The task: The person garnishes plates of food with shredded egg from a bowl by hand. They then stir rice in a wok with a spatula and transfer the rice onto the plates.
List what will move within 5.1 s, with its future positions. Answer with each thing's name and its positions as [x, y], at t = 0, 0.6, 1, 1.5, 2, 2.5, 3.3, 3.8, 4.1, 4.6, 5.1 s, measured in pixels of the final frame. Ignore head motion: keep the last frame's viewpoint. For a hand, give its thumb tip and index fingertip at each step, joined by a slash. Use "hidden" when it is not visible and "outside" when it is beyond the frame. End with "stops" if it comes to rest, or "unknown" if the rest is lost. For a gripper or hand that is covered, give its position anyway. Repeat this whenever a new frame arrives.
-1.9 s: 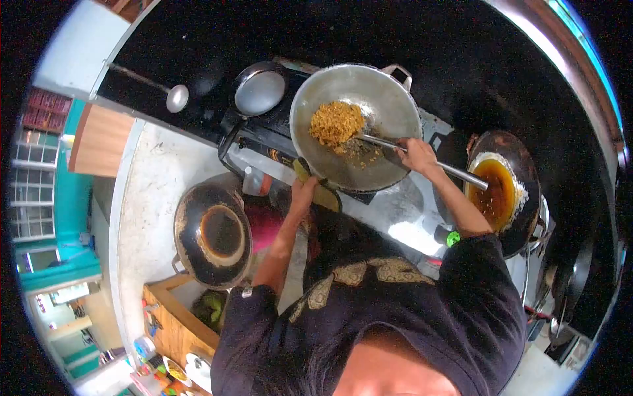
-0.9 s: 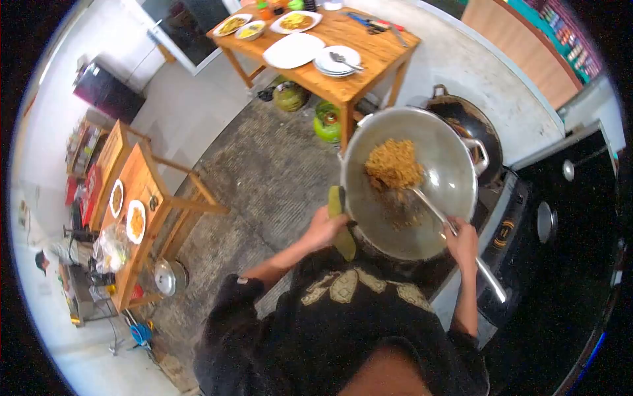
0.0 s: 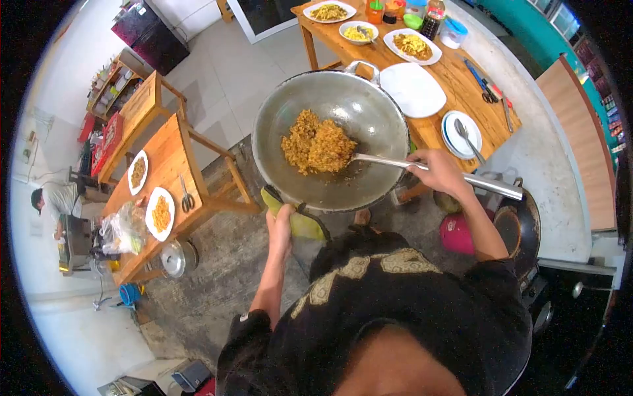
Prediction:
large silver wok: [330, 141] [350, 73] [351, 78] [344, 92] [350, 92] [349, 92] [344, 91] [348, 92] [349, 92] [352, 89] [358, 81]
long metal spatula: [420, 167] [443, 109] [477, 89] [476, 94] [480, 86] [482, 62] [469, 41] [473, 40] [467, 40] [489, 36] [454, 80]
yellow-green cloth: [296, 219] [300, 123] [306, 128] [319, 152] [326, 153] [320, 152] [309, 151] [314, 153] [318, 154] [315, 150] [316, 145]
fried rice: [318, 145] [362, 85] [415, 62] [417, 78] [418, 72] [421, 72] [416, 73] [416, 77] [416, 77] [416, 77] hidden
left hand: [289, 207]/[292, 204] [296, 110]/[298, 111] [302, 116]/[306, 118] [312, 139]/[309, 139] [320, 140]/[317, 139] [314, 139]/[313, 140] [304, 138]/[304, 137] [308, 140]/[307, 138] [313, 142]/[311, 141] [311, 137]/[307, 136] [310, 131]/[311, 130]
right hand: [413, 168]/[414, 161] [443, 110]/[446, 107] [478, 90]/[480, 89] [474, 94]/[473, 91] [474, 85]/[473, 80] [475, 62]/[475, 62] [460, 45]/[459, 42] [462, 45]/[460, 41] [460, 43]/[458, 41] [480, 35]/[481, 30] [441, 81]/[441, 77]

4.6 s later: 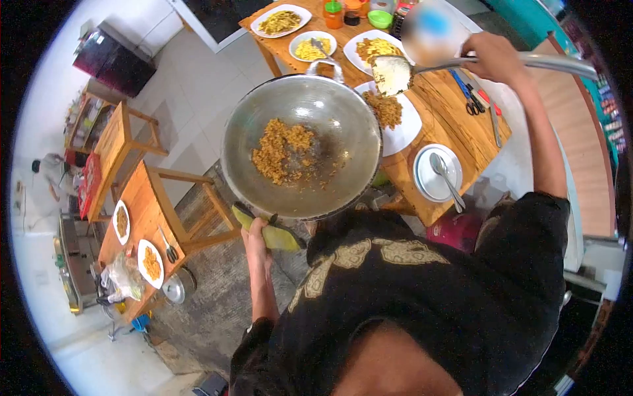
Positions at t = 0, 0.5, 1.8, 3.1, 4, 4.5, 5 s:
large silver wok: [302, 148] [301, 154] [307, 151] [294, 177] [296, 173] [298, 167] [350, 121]
long metal spatula: [482, 60] [428, 128] [467, 121] [434, 50] [447, 59] [472, 59] [463, 64]
yellow-green cloth: [269, 232] [265, 238] [266, 237] [283, 260] [280, 259] [278, 256] [314, 214]
fried rice: [386, 110] hidden [386, 117] [382, 118] [383, 123] stops
left hand: [261, 220]/[259, 215] [256, 226]/[258, 222] [256, 225]/[257, 217] [268, 251]/[271, 249] [266, 247]/[267, 244] [269, 246]/[266, 239] [304, 199]/[304, 197]
right hand: [469, 59]/[471, 51] [411, 131]/[412, 123] [473, 125]/[471, 118] [424, 70]/[421, 64] [436, 64]/[435, 62] [469, 61]/[470, 52] [451, 70]/[452, 61]

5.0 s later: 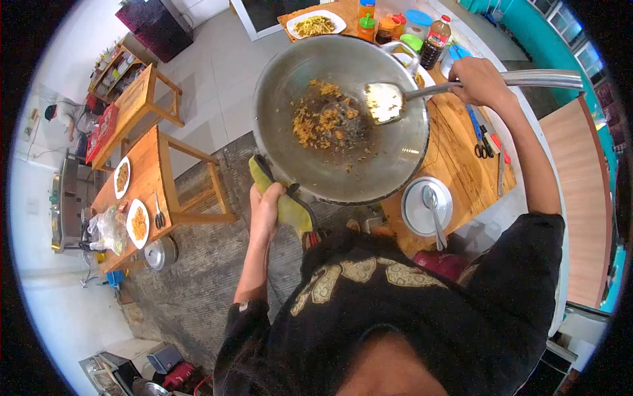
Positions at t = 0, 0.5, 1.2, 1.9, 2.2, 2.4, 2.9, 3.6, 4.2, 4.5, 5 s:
large silver wok: [341, 120] [376, 106] [381, 107] [376, 103] [358, 94] [349, 90] [344, 92] [324, 104] [326, 120] [316, 129] [303, 117]
long metal spatula: [470, 84] [466, 28] [388, 29] [414, 30] [437, 115] [438, 113] [418, 123] [424, 132] [433, 40] [413, 106] [362, 102]
yellow-green cloth: [286, 203] [303, 177] [312, 171] [307, 173] [302, 165] [292, 163] [291, 161] [276, 174] [257, 181] [243, 178] [232, 186]
left hand: [278, 185]/[281, 184] [300, 161]/[301, 159] [309, 154]/[308, 154] [305, 156]/[304, 153] [296, 152]/[296, 149] [285, 148]/[285, 145] [283, 147]/[283, 143] [268, 161]/[268, 160] [254, 166]/[254, 165] [243, 161]/[243, 160] [228, 170]/[230, 163]
right hand: [456, 88]/[459, 79] [454, 36]/[454, 30] [391, 24]/[393, 22] [427, 30]/[414, 22] [437, 122]/[416, 103] [449, 122]/[428, 104] [427, 133]/[409, 112] [431, 140]/[415, 126] [431, 51]/[431, 40] [413, 111]/[412, 104] [362, 105]/[361, 101]

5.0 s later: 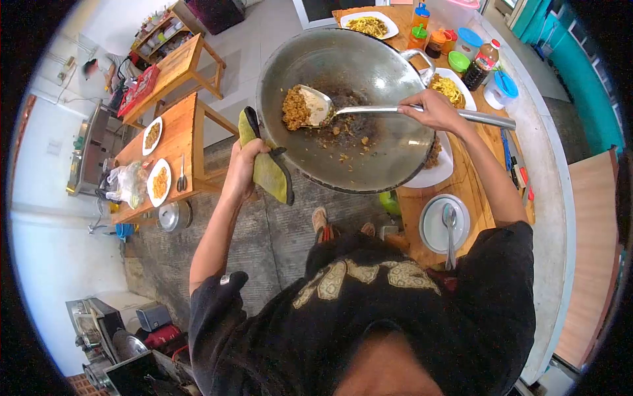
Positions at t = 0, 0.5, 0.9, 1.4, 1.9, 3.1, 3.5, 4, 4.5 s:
large silver wok: [346, 111] [347, 126] [336, 130] [326, 137] [327, 143] [341, 145] [342, 145] [340, 151] [309, 163]
long metal spatula: [404, 109] [426, 128] [494, 144] [508, 147] [507, 122] [431, 126] [399, 127] [426, 125] [518, 139]
yellow-green cloth: [265, 161] [262, 176] [260, 183] [259, 192] [263, 197] [256, 188] [256, 181] [250, 194] [243, 214]
fried rice: [434, 152] [434, 152] [434, 152] [424, 146] stops
left hand: [265, 145]/[268, 139] [260, 156]/[266, 153] [255, 169]/[260, 163] [253, 174]/[255, 177] [256, 178]/[259, 183] [255, 172]/[257, 166] [258, 164]/[258, 161] [250, 175]/[253, 174] [237, 199]/[241, 195]
right hand: [403, 111]/[403, 108] [422, 129]/[422, 125] [495, 144]/[496, 142] [493, 147]/[499, 144] [483, 123]/[486, 125] [433, 130]/[434, 121] [400, 131]/[402, 123] [434, 128]/[435, 122] [501, 142]/[510, 137]

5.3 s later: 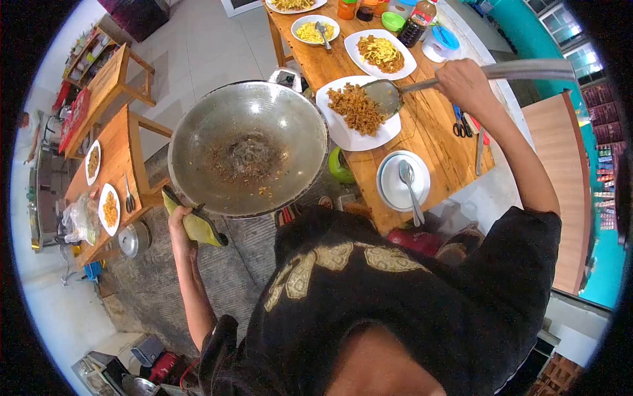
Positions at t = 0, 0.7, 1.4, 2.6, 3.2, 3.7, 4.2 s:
large silver wok: [247, 148] [250, 148] [266, 124] [198, 150] [144, 257] [135, 331] [132, 364]
long metal spatula: [463, 76] [470, 80] [327, 145] [268, 163] [177, 227] [142, 309] [125, 341]
yellow-green cloth: [195, 223] [197, 219] [227, 210] [196, 235] [178, 319] [176, 371] [167, 391]
stacked white plates with spoons: [403, 181] [403, 181] [403, 181] [402, 180] [404, 183] [296, 266] [153, 281]
left hand: [185, 208]/[188, 199] [187, 205]/[191, 201] [218, 198]/[217, 190] [183, 229]/[186, 220] [166, 319]/[166, 311] [168, 373]/[166, 365] [163, 393]/[163, 390]
right hand: [442, 81]/[447, 82] [453, 86]/[464, 81] [310, 146]/[304, 129] [423, 189]/[413, 189] [418, 194]/[410, 192] [323, 266]/[324, 255] [163, 281]/[167, 275]

